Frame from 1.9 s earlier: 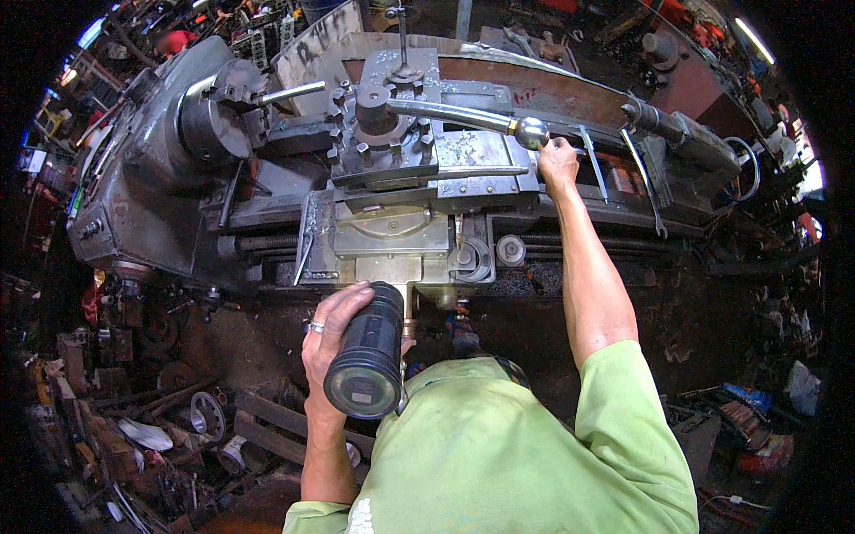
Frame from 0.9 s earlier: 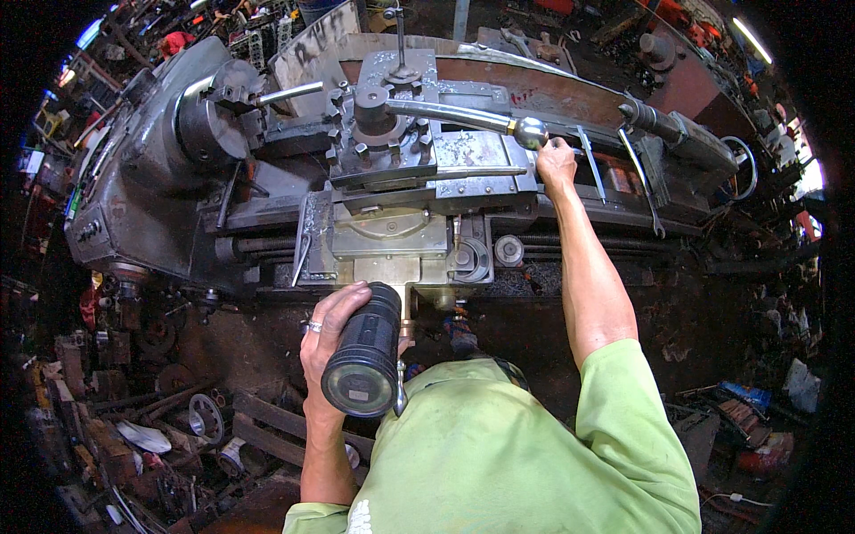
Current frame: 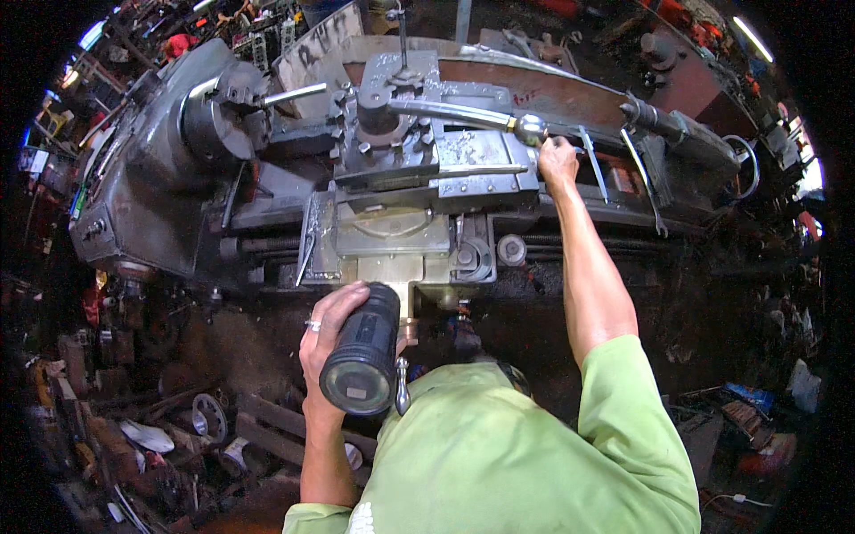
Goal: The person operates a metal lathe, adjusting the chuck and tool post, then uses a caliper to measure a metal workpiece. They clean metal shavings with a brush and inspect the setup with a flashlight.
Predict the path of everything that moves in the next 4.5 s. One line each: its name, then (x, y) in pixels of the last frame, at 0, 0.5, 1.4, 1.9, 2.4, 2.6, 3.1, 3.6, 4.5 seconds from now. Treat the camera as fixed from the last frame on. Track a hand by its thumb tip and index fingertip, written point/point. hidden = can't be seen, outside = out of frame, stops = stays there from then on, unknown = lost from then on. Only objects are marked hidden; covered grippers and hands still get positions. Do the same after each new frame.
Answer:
black flashlight: (363, 348) (362, 339) (402, 372) (429, 414) (430, 422) (431, 416) (369, 353) (354, 328) (354, 331)
left hand: (397, 337)/(363, 290) (393, 333)/(361, 284) (421, 361)/(397, 320) (431, 398)/(423, 368) (433, 405)/(425, 379) (434, 403)/(425, 374) (411, 338)/(368, 295) (393, 320)/(354, 270) (388, 324)/(353, 272)

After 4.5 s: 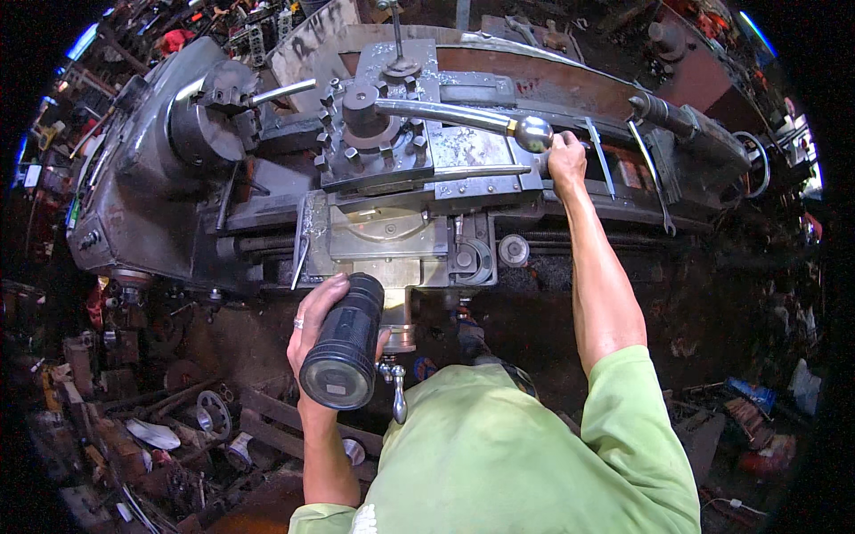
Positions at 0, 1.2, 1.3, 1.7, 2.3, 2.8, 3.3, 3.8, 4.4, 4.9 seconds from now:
black flashlight: (346, 340) (347, 330) (347, 329) (348, 328) (335, 355) (332, 410) (339, 455) (349, 488) (348, 453) (350, 462)
left hand: (382, 332)/(343, 281) (385, 318)/(349, 273) (386, 318)/(349, 272) (386, 318)/(351, 271) (371, 346)/(330, 308) (360, 397)/(311, 375) (355, 455)/(340, 447) (356, 485)/(341, 478) (367, 464)/(343, 448) (358, 467)/(343, 454)
right hand: (556, 133)/(554, 138) (553, 129)/(553, 134) (553, 129)/(553, 135) (553, 130)/(553, 134) (566, 163)/(580, 154) (452, 291)/(450, 283) (400, 336)/(394, 329) (394, 380)/(376, 370) (405, 450)/(353, 420) (401, 455)/(347, 429)

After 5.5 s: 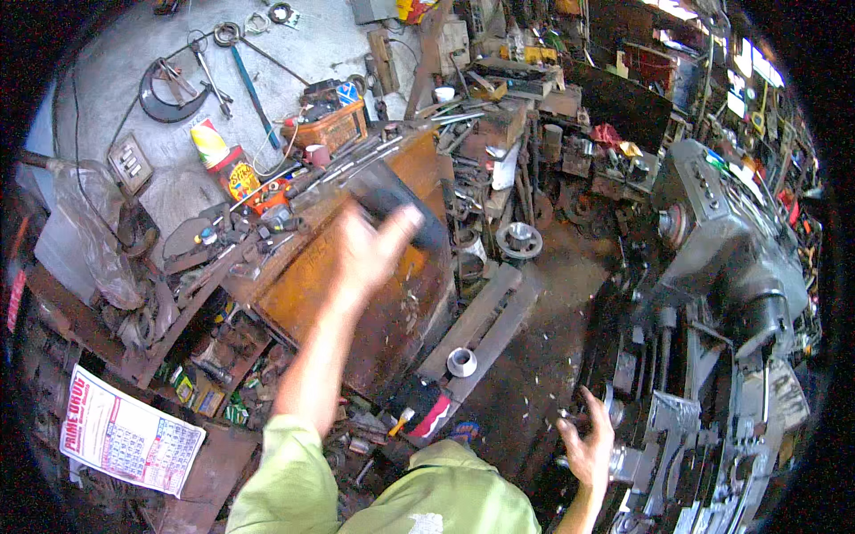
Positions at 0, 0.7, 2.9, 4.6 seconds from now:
black flashlight: (395, 207) (261, 144) (577, 203) (649, 232)
white charging cable: (283, 160) (283, 160) (283, 160) (446, 102)
left hand: (411, 218)/(391, 200) (273, 141)/(257, 150) (560, 215)/(556, 181) (367, 48)/(366, 56)
right hand: (561, 426)/(585, 391) (587, 381)/(600, 366) (565, 256)/(603, 226) (633, 234)/(645, 232)

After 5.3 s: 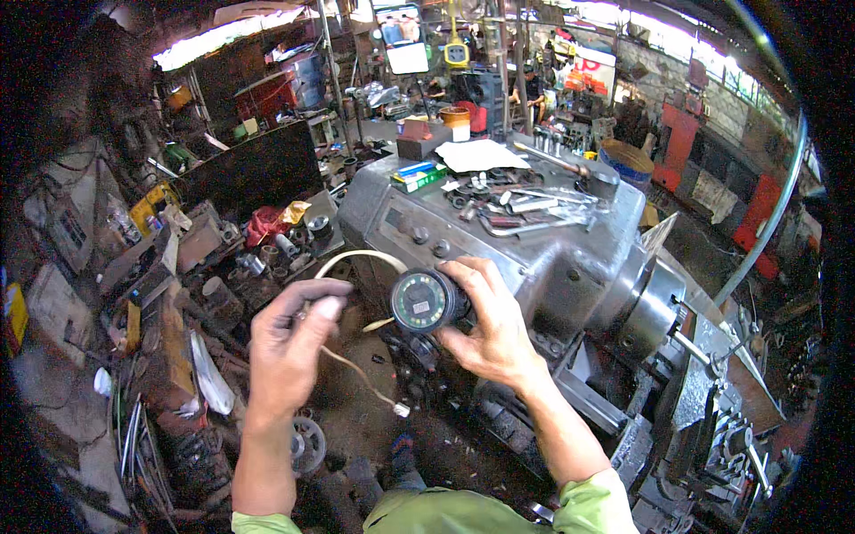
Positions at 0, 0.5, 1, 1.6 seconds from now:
black flashlight: (430, 299) (358, 234) (350, 207) (388, 140)
white charging cable: (321, 300) (322, 243) (318, 219) (296, 211)
left hand: (334, 306)/(341, 286) (321, 240)/(316, 230) (321, 217)/(321, 217) (290, 204)/(295, 197)
right hand: (441, 328)/(443, 264) (373, 257)/(357, 208) (370, 213)/(353, 183) (380, 165)/(400, 128)

